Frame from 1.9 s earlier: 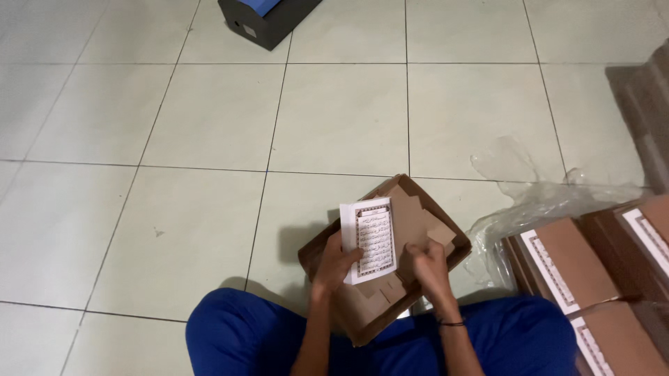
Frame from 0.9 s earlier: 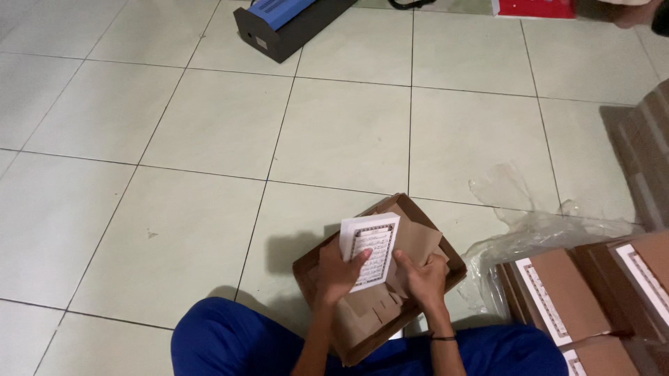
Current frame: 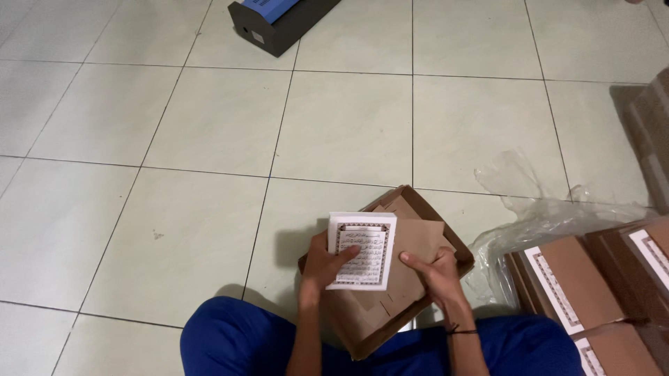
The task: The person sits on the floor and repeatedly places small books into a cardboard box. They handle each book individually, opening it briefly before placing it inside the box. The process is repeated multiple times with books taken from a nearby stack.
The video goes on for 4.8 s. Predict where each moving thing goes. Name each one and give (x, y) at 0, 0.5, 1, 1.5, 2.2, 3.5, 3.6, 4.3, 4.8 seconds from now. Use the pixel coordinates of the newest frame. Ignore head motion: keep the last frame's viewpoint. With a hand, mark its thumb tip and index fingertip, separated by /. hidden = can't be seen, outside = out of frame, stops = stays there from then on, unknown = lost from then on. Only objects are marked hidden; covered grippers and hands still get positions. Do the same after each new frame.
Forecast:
small white book with ornate border: (362, 251) (383, 256) (366, 253) (364, 242) (359, 249) (403, 257) (401, 261) (366, 254) (354, 249)
brown paper book wrapper: (420, 251) (431, 267) (428, 262) (418, 222) (417, 226) (448, 244) (443, 247) (406, 235) (392, 231)
left hand: (361, 254)/(357, 244) (381, 266)/(373, 248) (366, 256)/(359, 248) (364, 249)/(353, 242) (358, 254)/(349, 245) (372, 259)/(357, 236) (368, 256)/(380, 256) (360, 250)/(359, 247) (339, 246)/(338, 242)
right hand: (402, 262)/(410, 252) (414, 247)/(423, 251) (431, 252)/(432, 243) (410, 251)/(426, 247) (406, 253)/(422, 241) (477, 269)/(444, 247) (474, 269)/(442, 248) (408, 265)/(410, 259) (393, 263)/(401, 260)

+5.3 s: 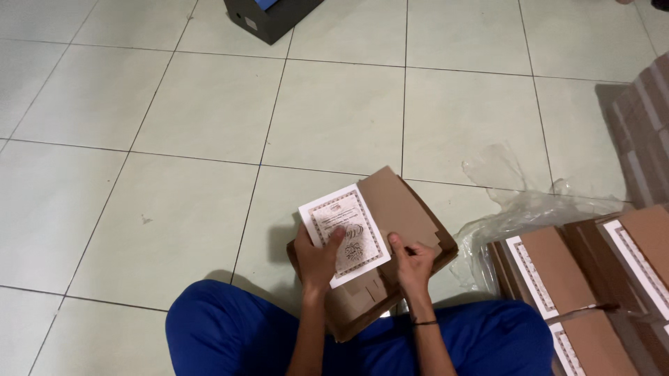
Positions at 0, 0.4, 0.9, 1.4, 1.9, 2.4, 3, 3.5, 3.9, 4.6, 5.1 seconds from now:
small white book with ornate border: (345, 235) (354, 237) (360, 240) (371, 242) (370, 246) (366, 252) (350, 243) (328, 230) (405, 262) outside outside
brown paper book wrapper: (397, 212) (406, 220) (421, 223) (412, 248) (418, 251) (425, 258) (419, 240) (402, 238) stops
left hand: (348, 235)/(332, 228) (359, 240)/(342, 227) (363, 245)/(345, 227) (374, 250)/(347, 228) (374, 256)/(359, 231) (371, 262)/(358, 240) (355, 251)/(338, 234) (317, 237)/(306, 227) (358, 254)/(358, 251) outside (540, 368)/(550, 352)
right hand: (394, 242)/(397, 264) (400, 246)/(411, 243) (414, 235)/(429, 231) (400, 239)/(408, 235) (400, 244)/(415, 246) (415, 242)/(418, 239) (411, 250)/(416, 246) (403, 249)/(422, 235) (430, 279)/(431, 259) outside outside/(629, 351)

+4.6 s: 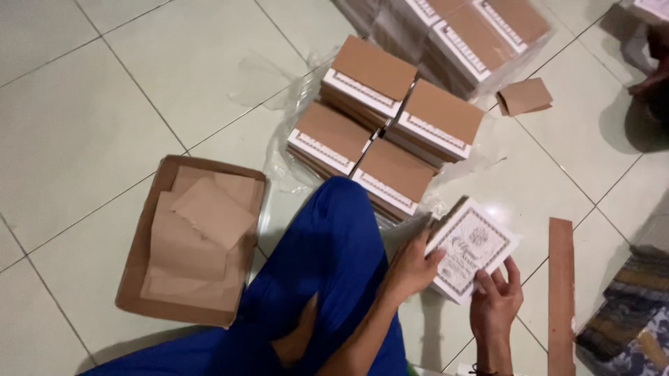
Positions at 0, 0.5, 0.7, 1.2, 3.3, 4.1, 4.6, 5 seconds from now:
small white book with ornate border: (468, 249) (479, 269) (479, 269) (479, 269) hidden hidden hidden hidden
small white book with ornate border: (395, 178) (395, 178) (394, 189) (412, 211) (220, 275) (221, 272) (218, 272) (200, 275)
brown paper book wrapper: (399, 170) (399, 170) (397, 182) (403, 211) (235, 263) (235, 263) (232, 261) (211, 258)
left hand: (441, 255)/(438, 230) (338, 239)/(339, 223) (299, 256)/(297, 244) (291, 244)/(310, 243) (216, 282)/(218, 283) (217, 280)/(218, 277) (213, 279)/(212, 277) (191, 284)/(185, 275)
right hand: (479, 277)/(500, 260) (384, 224)/(402, 175) (380, 227)/(402, 173) (399, 245)/(405, 204) (311, 265)/(304, 247) unknown

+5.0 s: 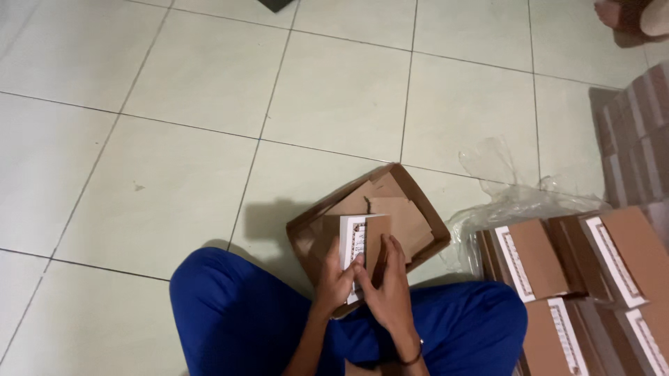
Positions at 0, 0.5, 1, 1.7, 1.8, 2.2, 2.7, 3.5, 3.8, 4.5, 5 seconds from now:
small white book with ornate border: (362, 256) (358, 247) (347, 253) (342, 245) (339, 246) (337, 245) (335, 246) (349, 249) (359, 255) (341, 254) (326, 244)
brown paper book wrapper: (377, 251) (385, 239) (398, 255) (386, 222) (386, 223) (387, 227) (384, 224) (392, 248) (399, 265) (398, 251) (367, 242)
left hand: (361, 260)/(358, 248) (358, 261)/(349, 253) (348, 257)/(340, 238) (341, 246)/(329, 235) (341, 247)/(324, 231) (339, 248)/(325, 232) (336, 247)/(325, 235) (346, 257)/(332, 242) (354, 265)/(346, 246) (350, 260)/(329, 239) (331, 244)/(307, 237)
right hand: (360, 271)/(385, 242) (372, 255)/(378, 256) (393, 260)/(392, 253) (389, 266)/(394, 279) (374, 263)/(382, 281) (377, 258)/(381, 257) (378, 259)/(392, 282) (393, 260)/(415, 231) (389, 248)/(401, 261) (420, 248)/(408, 247) (342, 296)/(352, 269)

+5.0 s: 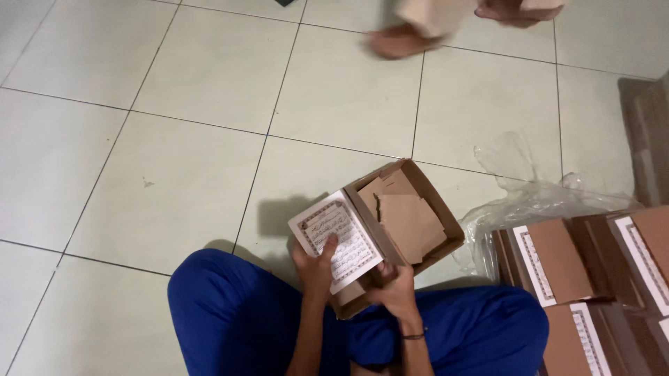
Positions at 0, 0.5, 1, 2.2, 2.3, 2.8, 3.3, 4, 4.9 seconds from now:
small white book with ornate border: (336, 240) (350, 246) (348, 245) (349, 257) (336, 241) (353, 242) (351, 257) (367, 259) (331, 246)
brown paper book wrapper: (378, 238) (407, 230) (394, 227) (370, 251) (356, 231) (382, 224) (400, 239) (411, 244) (359, 223)
left hand: (341, 240)/(316, 233) (355, 250)/(335, 230) (347, 254)/(332, 238) (344, 251)/(333, 231) (335, 242)/(322, 232) (352, 249)/(342, 234) (356, 250)/(331, 232) (369, 263)/(351, 242) (330, 244)/(306, 233)
right hand: (352, 294)/(363, 266) (400, 243)/(416, 241) (391, 256)/(388, 264) (447, 245)/(432, 248) (428, 266)/(416, 280) (348, 277)/(375, 234) (393, 260)/(393, 254) (393, 242)/(398, 246) (356, 276)/(367, 239)

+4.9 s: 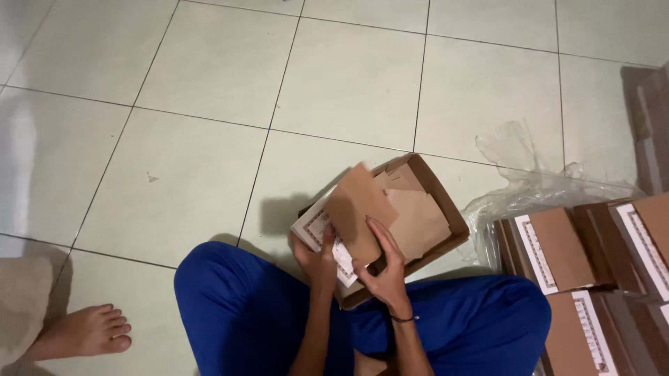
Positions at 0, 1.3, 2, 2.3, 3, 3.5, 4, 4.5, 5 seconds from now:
small white book with ornate border: (332, 236) (366, 245) (338, 231) (378, 236) (468, 311) outside outside stops
brown paper book wrapper: (361, 212) (426, 218) (372, 216) stops
left hand: (332, 234)/(308, 223) (363, 248)/(336, 235) (329, 240)/(304, 229) (364, 248)/(349, 230) (442, 311)/(439, 302) outside outside outside outside
right hand: (358, 264)/(369, 227) (424, 230)/(434, 241) (414, 239)/(422, 240) (388, 263)/(386, 249) (472, 336)/(491, 318) outside outside outside (571, 372)/outside

